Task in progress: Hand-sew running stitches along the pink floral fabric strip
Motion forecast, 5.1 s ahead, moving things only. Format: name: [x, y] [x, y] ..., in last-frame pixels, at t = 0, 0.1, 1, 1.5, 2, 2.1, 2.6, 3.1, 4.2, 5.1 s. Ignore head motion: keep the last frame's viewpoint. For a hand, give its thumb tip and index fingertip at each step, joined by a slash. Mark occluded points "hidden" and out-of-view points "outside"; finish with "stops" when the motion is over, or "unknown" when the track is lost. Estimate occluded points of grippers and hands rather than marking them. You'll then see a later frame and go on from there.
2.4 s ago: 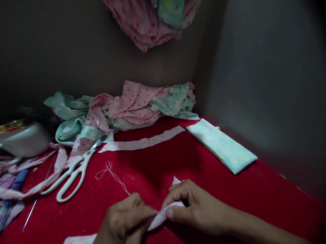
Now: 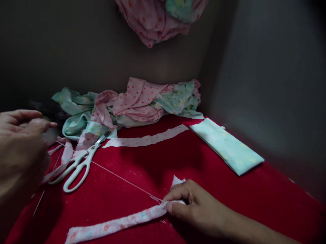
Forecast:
pink floral fabric strip: [135, 220] [136, 220] [147, 216] [146, 219] [152, 217] [147, 218] [165, 210] [168, 210] [167, 211] [167, 218]
sewing needle with thread: hidden hidden hidden [152, 191] [161, 196] [156, 194] [158, 196] [166, 207] [169, 205] [170, 209]
right hand: [169, 210]/[162, 224] [169, 211]/[163, 224] [169, 210]/[170, 224] [170, 211]/[165, 221] [170, 211]/[167, 223] [170, 210]/[165, 221] [175, 208]/[172, 212] [174, 208]/[171, 211] [175, 206]/[173, 213] [176, 207]/[174, 214]

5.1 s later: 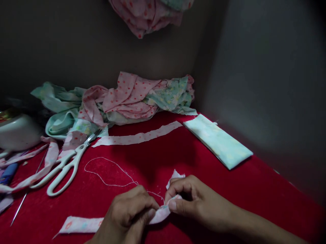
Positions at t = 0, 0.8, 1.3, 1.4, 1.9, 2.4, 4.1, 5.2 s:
pink floral fabric strip: [158, 216] [156, 216] [85, 226] [139, 217] [129, 221] [136, 221] [166, 207] [164, 208]
sewing needle with thread: [161, 207] [155, 196] [155, 199] [135, 171] [108, 149] [142, 180] [163, 208] [164, 206]
left hand: [152, 207]/[159, 222] [154, 201]/[161, 202] [146, 179]/[145, 203] [135, 165]/[134, 189] [117, 149]/[113, 142] [143, 177]/[141, 189] [155, 210]/[164, 222] [153, 207]/[166, 218]
right hand: [167, 205]/[165, 211] [164, 210]/[159, 213] [164, 210]/[158, 218] [165, 207]/[157, 215] [166, 210]/[159, 217] [166, 209]/[158, 218] [171, 209]/[167, 209] [172, 208]/[167, 209]

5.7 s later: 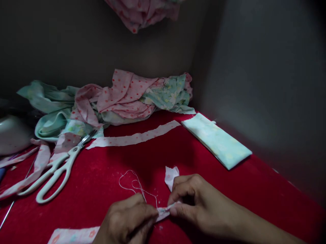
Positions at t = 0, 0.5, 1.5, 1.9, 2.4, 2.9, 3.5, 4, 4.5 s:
pink floral fabric strip: [161, 214] [160, 220] [153, 220] [80, 239] [124, 228] [145, 225] [128, 228] [144, 220] [149, 224]
sewing needle with thread: [163, 211] [162, 213] [156, 206] [144, 215] [59, 141] [150, 203] [93, 146] [137, 210] [142, 211]
left hand: [152, 216]/[163, 225] [151, 214]/[164, 229] [150, 210]/[162, 207] [144, 205]/[148, 219] [63, 134]/[53, 125] [151, 207]/[142, 223] [94, 149]/[83, 160] [134, 233]/outside [145, 211]/[150, 218]
right hand: [170, 210]/[165, 213] [171, 211]/[165, 218] [161, 212]/[158, 215] [157, 216]/[156, 217] [160, 212]/[159, 218] [158, 217]/[157, 225] [164, 219]/[156, 220] [163, 211]/[160, 215] [162, 219]/[163, 231]

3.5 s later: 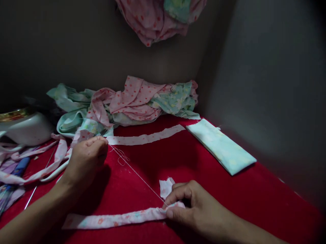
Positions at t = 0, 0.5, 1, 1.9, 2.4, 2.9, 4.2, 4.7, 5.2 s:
pink floral fabric strip: [135, 218] [150, 213] [154, 217] [157, 219] [128, 223] [150, 219] [150, 221] stops
sewing needle with thread: [108, 142] [143, 204] [150, 202] [160, 214] hidden hidden [154, 215] stops
left hand: [108, 144]/[100, 154] [140, 223]/[136, 238] [152, 202]/[157, 209] [151, 214]/[158, 231] unknown
right hand: [168, 214]/[161, 214] [167, 206]/[165, 210] [167, 214]/[166, 225] [167, 213]/[165, 221] [167, 214]/[164, 221] [168, 217]/[164, 225] [164, 219]/[165, 225] [164, 218]/[165, 224] [163, 215]/[164, 223]

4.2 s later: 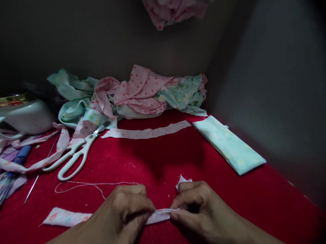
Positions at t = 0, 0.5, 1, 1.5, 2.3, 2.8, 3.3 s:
pink floral fabric strip: [156, 217] [156, 217] [155, 219] [156, 223] [137, 221] [130, 222] [136, 220]
sewing needle with thread: [160, 211] [161, 210] [162, 210] [161, 212] [126, 148] [126, 162] [140, 171]
left hand: [149, 210]/[156, 229] [151, 208]/[157, 228] [154, 209]/[156, 233] [158, 213]/[164, 226] [131, 151]/[127, 171] [129, 152]/[131, 145] [143, 167]/[135, 181]
right hand: [170, 215]/[170, 222] [170, 214]/[170, 220] [169, 211]/[170, 220] [161, 215]/[162, 218] [176, 211]/[168, 219] stops

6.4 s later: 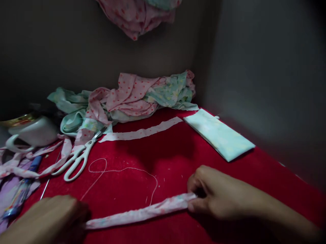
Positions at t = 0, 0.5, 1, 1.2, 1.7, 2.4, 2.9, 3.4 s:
pink floral fabric strip: [138, 215] [148, 211] [88, 222] [90, 223] [121, 226] [151, 215] [152, 215] [96, 225]
sewing needle with thread: hidden [141, 201] [146, 203] [151, 209] [112, 174] [147, 211] [150, 213] [155, 222]
right hand: [194, 201]/[205, 205] [172, 193]/[165, 191] [164, 199]/[169, 211] [162, 201]/[171, 214] [174, 211]/[178, 229] [178, 202]/[173, 206] [174, 201]/[170, 213] [163, 207]/[171, 219]

